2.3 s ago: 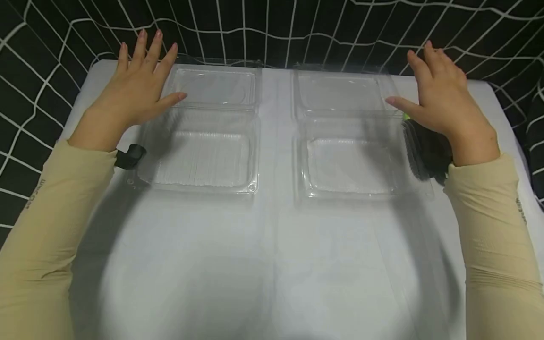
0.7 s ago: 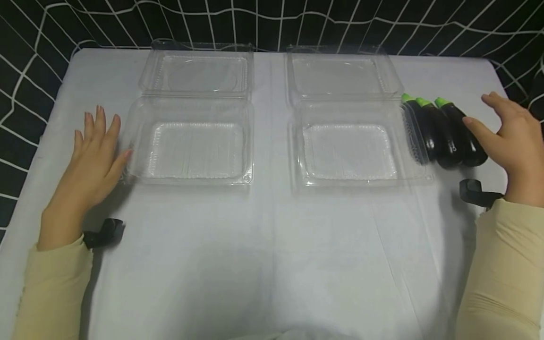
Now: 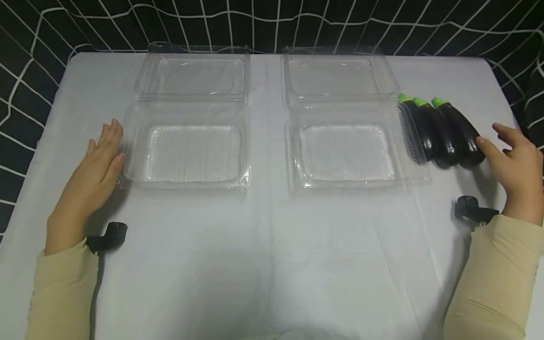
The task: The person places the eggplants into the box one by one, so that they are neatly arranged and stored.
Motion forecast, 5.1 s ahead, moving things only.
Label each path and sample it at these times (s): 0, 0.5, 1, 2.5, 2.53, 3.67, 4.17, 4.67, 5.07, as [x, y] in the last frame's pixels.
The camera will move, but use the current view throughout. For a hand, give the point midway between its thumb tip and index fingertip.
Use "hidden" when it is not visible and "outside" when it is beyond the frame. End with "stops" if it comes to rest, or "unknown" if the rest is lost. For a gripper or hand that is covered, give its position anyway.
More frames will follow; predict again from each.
dark purple eggplant with green stem: [461, 131] [461, 131] [461, 131] [465, 129] [465, 129] [482, 111] [468, 93] [428, 91] [418, 89]
right hand: [481, 134] [474, 140] [469, 147] [470, 144] [470, 144] [490, 134] [476, 117] [443, 114] [434, 113]

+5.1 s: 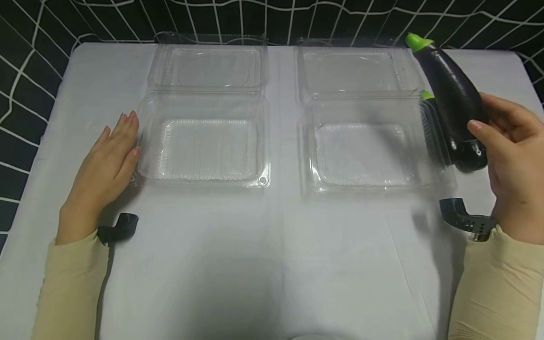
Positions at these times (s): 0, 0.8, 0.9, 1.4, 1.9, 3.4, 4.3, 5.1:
dark purple eggplant with green stem: [450, 87] [408, 95] [398, 94] [360, 96] [332, 93] [236, 119] [211, 135] [203, 143]
right hand: [465, 114] [432, 120] [424, 120] [394, 120] [371, 116] [288, 132] [258, 142] [245, 147]

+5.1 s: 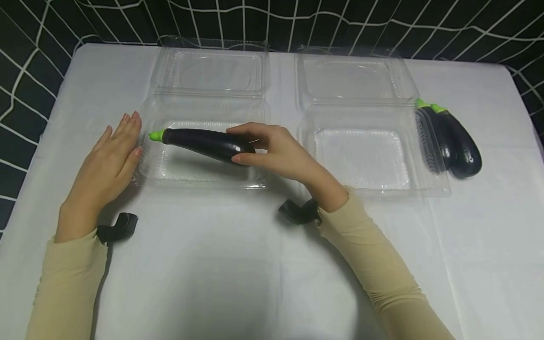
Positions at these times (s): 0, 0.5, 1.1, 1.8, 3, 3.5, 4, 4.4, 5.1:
dark purple eggplant with green stem: [206, 144] [203, 150] [204, 161] [202, 166] stops
right hand: [247, 149] [241, 154] [236, 163] [238, 166] [237, 163] [243, 162] [259, 159] [274, 155] [303, 147]

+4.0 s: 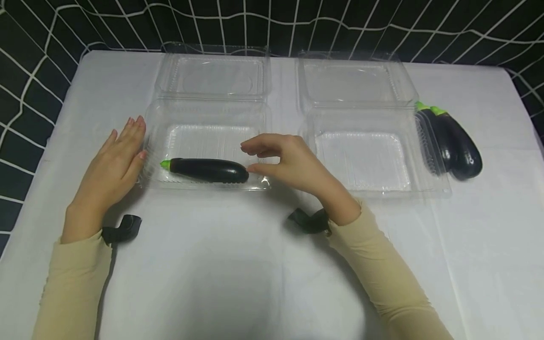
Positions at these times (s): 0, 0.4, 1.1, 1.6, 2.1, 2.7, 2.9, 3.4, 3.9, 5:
right hand: [261, 161] [275, 157] [304, 149] [332, 145] [360, 134] [392, 130] [408, 127] [445, 125] [469, 127] [471, 149]

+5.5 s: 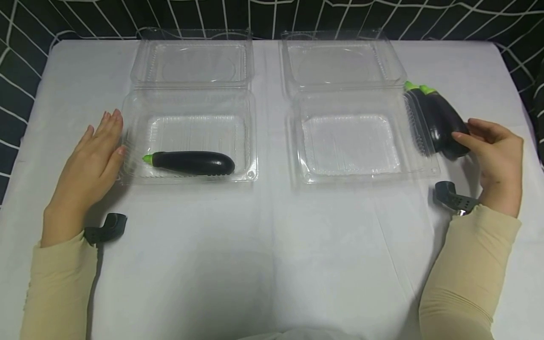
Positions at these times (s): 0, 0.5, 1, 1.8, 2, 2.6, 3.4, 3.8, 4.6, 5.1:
dark purple eggplant with green stem: [446, 121] [446, 120] [446, 121] [455, 117] [457, 114] [466, 106] [470, 96] [468, 92] [453, 87] [437, 88]
right hand: [453, 131] [450, 132] [451, 132] [459, 130] [460, 129] [469, 122] [476, 115] [475, 111] [464, 106] [449, 106]

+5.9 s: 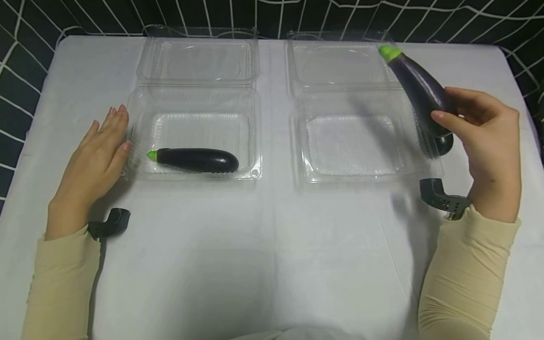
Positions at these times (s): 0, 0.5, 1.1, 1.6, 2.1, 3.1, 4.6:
dark purple eggplant with green stem: [421, 90] [411, 91] [397, 93] [396, 93] [399, 91] [397, 92] [383, 97]
right hand: [436, 110] [425, 110] [415, 112] [413, 113] [416, 113] [414, 113] [400, 116]

